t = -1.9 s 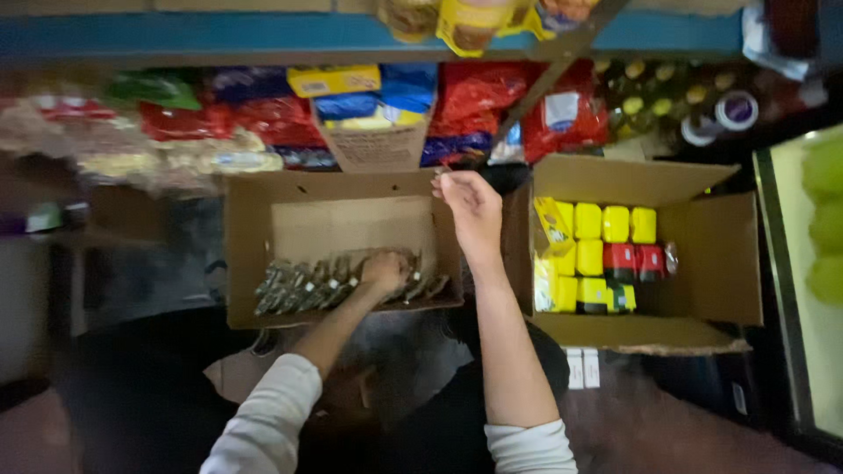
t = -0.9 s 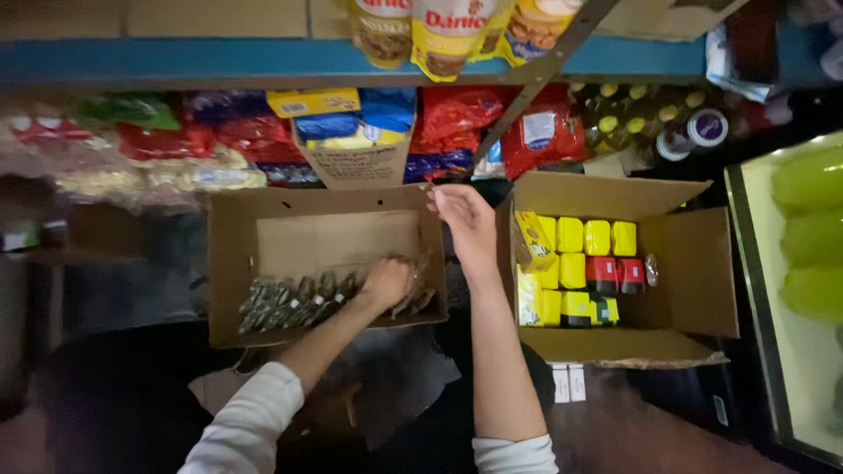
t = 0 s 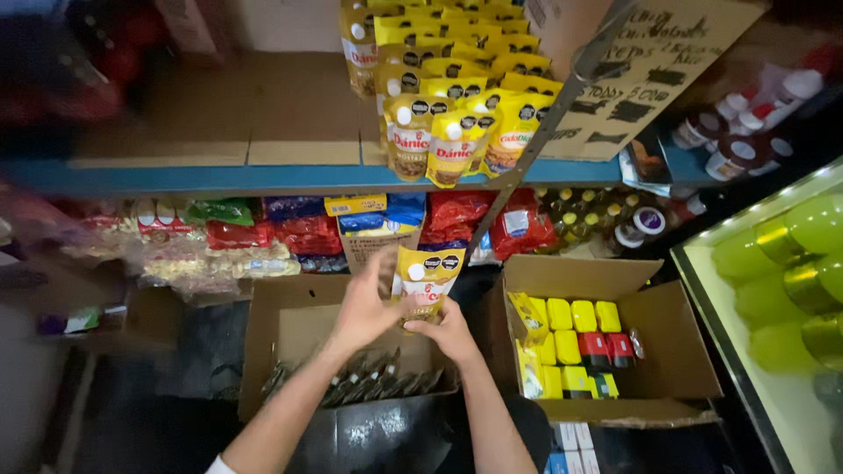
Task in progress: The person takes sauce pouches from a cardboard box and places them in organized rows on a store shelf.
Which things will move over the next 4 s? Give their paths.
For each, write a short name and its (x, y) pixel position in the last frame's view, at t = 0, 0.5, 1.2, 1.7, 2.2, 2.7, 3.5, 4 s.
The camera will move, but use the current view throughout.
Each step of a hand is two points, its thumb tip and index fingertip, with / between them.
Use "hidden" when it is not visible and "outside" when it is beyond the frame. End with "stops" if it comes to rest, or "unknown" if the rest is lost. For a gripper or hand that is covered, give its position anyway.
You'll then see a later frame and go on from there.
Dánica mustard pouch: (427, 283) (374, 241) (337, 60) (358, 50) (362, 44) (362, 37) stops
left hand: (425, 301)/(397, 250) (378, 268)/(363, 250) (343, 102)/(330, 86) (354, 101)/(346, 79) (363, 97)/(351, 77) (351, 122)/(334, 104) (392, 346)/(393, 337) (390, 376)/(386, 382)
right hand: (401, 326)/(410, 300) (402, 289)/(401, 266) (410, 262)/(406, 262) (401, 265)/(400, 261) (395, 264)/(393, 260) (396, 270)/(395, 264) (446, 271)/(450, 273) (453, 274)/(454, 277)

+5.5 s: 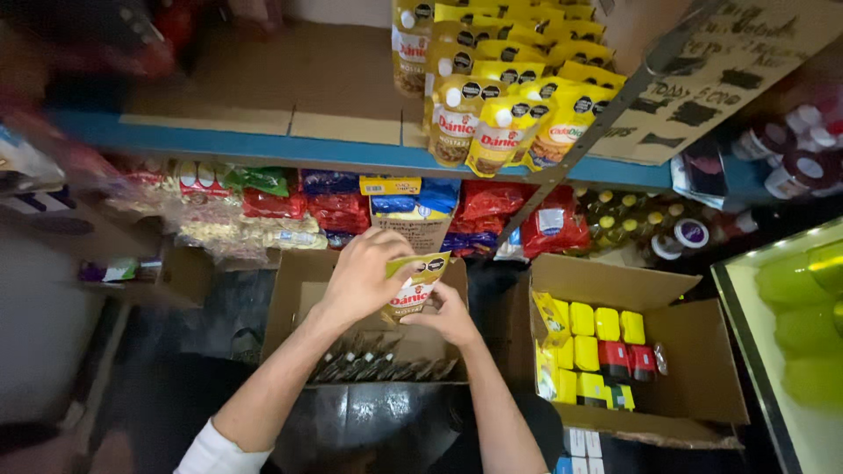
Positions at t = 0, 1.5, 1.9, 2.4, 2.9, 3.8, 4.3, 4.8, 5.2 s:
Dánica mustard pouch: (414, 288) (391, 37) (417, 36) (418, 30) (424, 18) stops
Dánica mustard pouch: hidden hidden hidden hidden hidden hidden (386, 337) (388, 331) (424, 307)
left hand: (416, 269)/(410, 263) (395, 97)/(382, 80) (416, 96)/(406, 94) (418, 94)/(405, 80) (411, 106)/(393, 100) (389, 324)/(389, 318) (390, 361)/(389, 366) (395, 351)/(393, 356) (419, 316)/(417, 315)
right hand: (399, 324)/(405, 289) (405, 255)/(403, 252) (406, 254)/(405, 250) (406, 260)/(405, 253) (407, 261)/(405, 254) (445, 257)/(446, 254) (452, 266)/(454, 262) stops

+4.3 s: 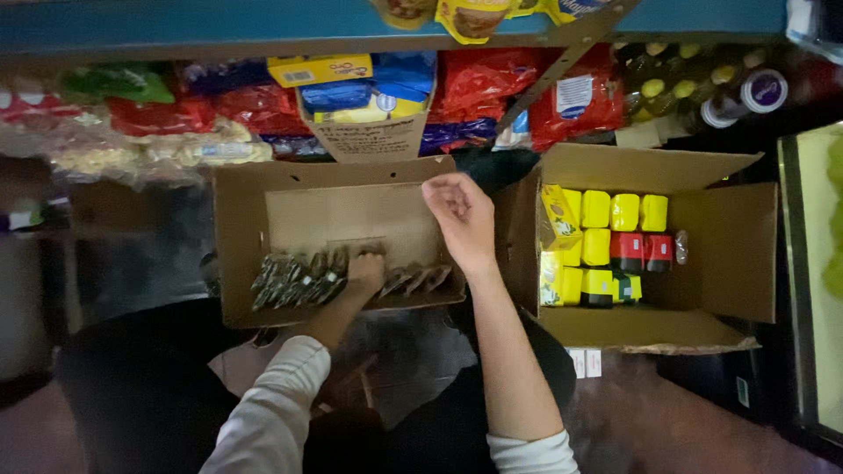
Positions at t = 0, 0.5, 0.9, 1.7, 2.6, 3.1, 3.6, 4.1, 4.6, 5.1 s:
Dánica mustard pouch: (367, 250) (369, 246) (393, 246) (359, 193) outside outside outside outside outside outside
left hand: (377, 272)/(376, 277) (381, 264)/(379, 268) (393, 246)/(390, 246) (383, 222)/(356, 182) outside outside outside outside outside (328, 219)/(323, 204)
right hand: (425, 190)/(429, 181) (421, 190)/(424, 185) (426, 191)/(420, 186) (367, 214)/(380, 173) (357, 198)/(362, 164) (362, 195)/(366, 166) (361, 196)/(363, 169) (366, 188)/(370, 164) (375, 188)/(379, 166) (404, 181)/(412, 162)

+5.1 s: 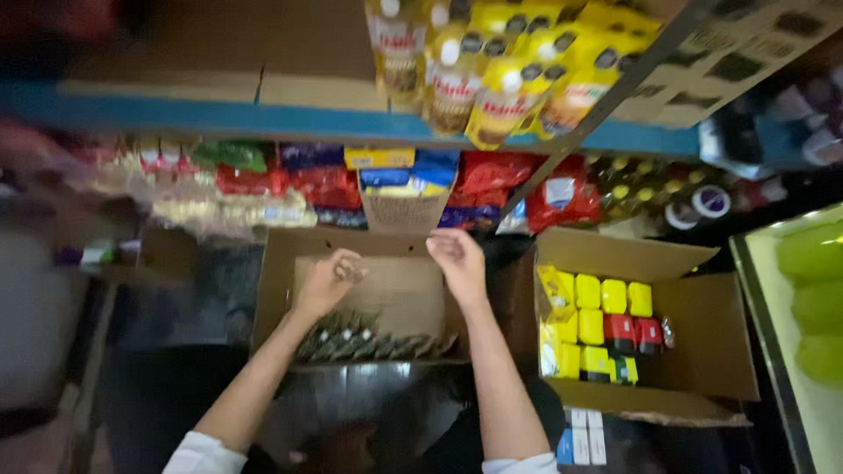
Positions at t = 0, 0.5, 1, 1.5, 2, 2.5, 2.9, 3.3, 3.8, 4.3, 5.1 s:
Dánica mustard pouch: hidden hidden (366, 316) (380, 303) (391, 281) (382, 250) (376, 214) (360, 64) (395, 63) (397, 63) (393, 72)
left hand: (359, 273)/(357, 261) (365, 331)/(355, 345) (365, 337)/(361, 336) (369, 311)/(363, 317) (385, 261)/(381, 261) (391, 282)/(373, 251) (381, 236)/(370, 210) (373, 107)/(347, 69) (403, 100)/(383, 76) (406, 100)/(379, 75) (405, 111)/(375, 83)
right hand: (428, 244)/(434, 231) (436, 251)/(442, 238) (436, 246)/(442, 233) (443, 273)/(436, 245) (381, 314)/(386, 281) (378, 287)/(384, 261) (384, 273)/(401, 227) (384, 271)/(388, 237) (386, 269)/(390, 239) (385, 271)/(389, 240) (388, 260)/(392, 237)

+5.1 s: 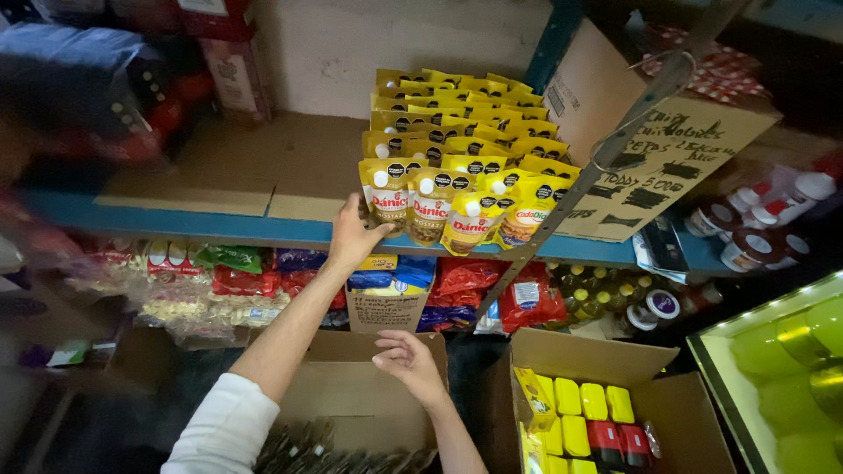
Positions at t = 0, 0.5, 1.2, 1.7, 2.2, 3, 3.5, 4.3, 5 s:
Dánica mustard pouch: hidden hidden hidden hidden (348, 432) (357, 426) (353, 350) (314, 125) (372, 118)
left hand: (395, 225)/(371, 203) (386, 232)/(366, 204) (309, 392)/(311, 378) (313, 369)/(313, 356) (295, 359)/(296, 349) (303, 360)/(305, 346) (311, 348)/(318, 342) (355, 344)/(350, 341) (357, 349)/(350, 340)
right hand: (375, 359)/(378, 336) (375, 358)/(378, 336) (371, 372)/(379, 349) (375, 409)/(375, 384) (352, 444)/(355, 451) (366, 434)/(366, 436) (373, 343)/(368, 348) (333, 87)/(330, 94) (388, 89)/(385, 90)

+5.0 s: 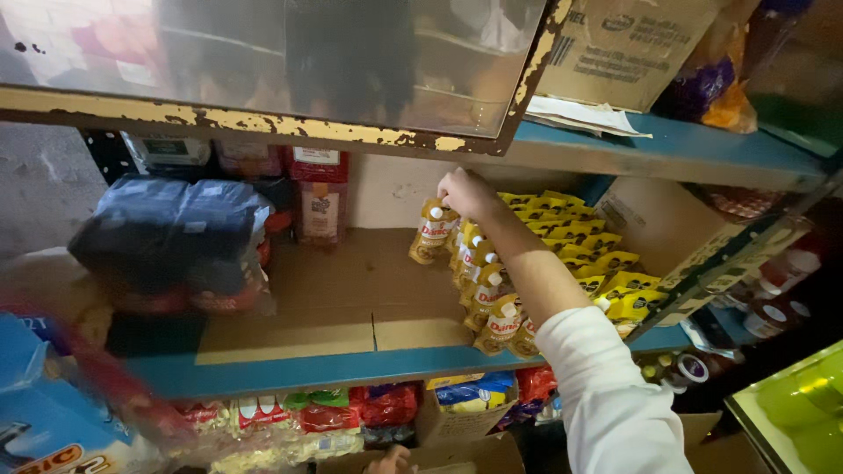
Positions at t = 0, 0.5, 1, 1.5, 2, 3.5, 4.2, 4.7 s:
Dánica mustard pouch: (435, 230) (445, 231) (452, 238) (452, 238) (452, 238) (452, 238) (452, 238) hidden
Dánica mustard pouch: hidden hidden hidden hidden hidden outside (456, 362) (424, 248)
left hand: (422, 466)/(410, 456) (420, 468)/(411, 454) (419, 472)/(410, 463) (410, 468)/(404, 457) outside/(404, 464) outside/(387, 470) (406, 463)/(404, 459) (403, 456)/(396, 450)
right hand: (446, 203)/(442, 203) (462, 210)/(456, 208) (465, 195)/(466, 202) (503, 269)/(504, 268) outside outside (475, 316)/(472, 316) (441, 214)/(437, 212)

